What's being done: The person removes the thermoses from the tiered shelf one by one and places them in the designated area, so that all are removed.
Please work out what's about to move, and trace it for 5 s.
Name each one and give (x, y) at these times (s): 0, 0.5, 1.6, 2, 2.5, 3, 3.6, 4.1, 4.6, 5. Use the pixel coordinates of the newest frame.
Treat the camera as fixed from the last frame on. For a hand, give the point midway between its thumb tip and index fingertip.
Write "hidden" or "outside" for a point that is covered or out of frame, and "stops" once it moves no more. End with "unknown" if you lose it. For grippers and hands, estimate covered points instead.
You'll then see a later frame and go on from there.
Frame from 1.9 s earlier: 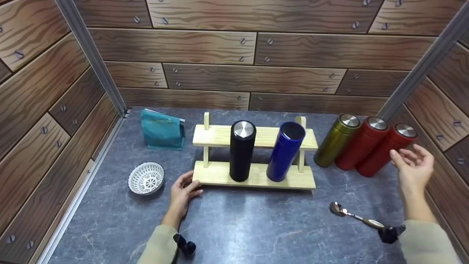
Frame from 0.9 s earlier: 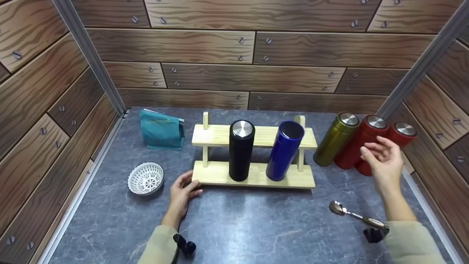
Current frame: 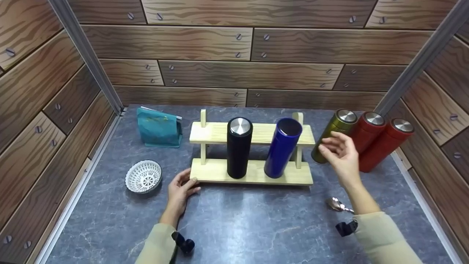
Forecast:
blue thermos: (282, 148) (282, 148) (282, 148) (284, 149) (293, 150) (310, 152) (331, 155) (345, 150) (341, 152) (338, 153)
right hand: (330, 144) (312, 141) (295, 136) (298, 137) (307, 139) (327, 140) (348, 145) (363, 142) (359, 142) (356, 142)

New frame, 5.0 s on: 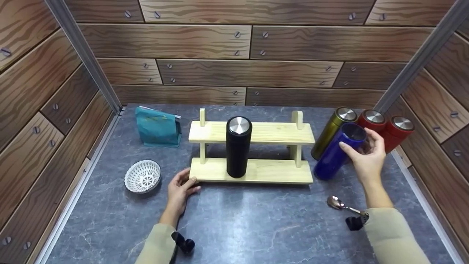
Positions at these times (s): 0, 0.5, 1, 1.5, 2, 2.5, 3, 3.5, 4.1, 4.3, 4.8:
right hand: (356, 140) (354, 144) (354, 146) (364, 146) (376, 148) (370, 149) (346, 143) (322, 139) (293, 135) (282, 135) (265, 139)

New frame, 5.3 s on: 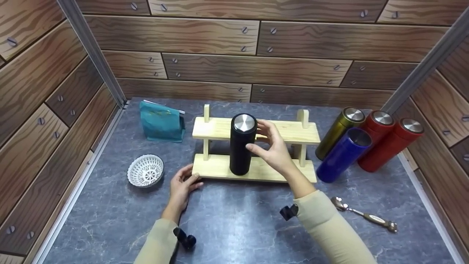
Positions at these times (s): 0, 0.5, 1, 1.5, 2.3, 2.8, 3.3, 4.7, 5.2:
black thermos with silver lid: (242, 144) (242, 144) (246, 147) (260, 155) (287, 160) (305, 166) (333, 172) (379, 168) (374, 162)
right hand: (258, 137) (251, 134) (259, 141) (274, 147) (304, 153) (325, 158) (355, 165) (400, 160) (395, 152)

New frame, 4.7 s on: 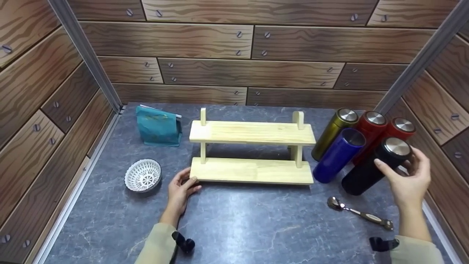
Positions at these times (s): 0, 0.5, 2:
right hand: (394, 158) (388, 151) (384, 160)

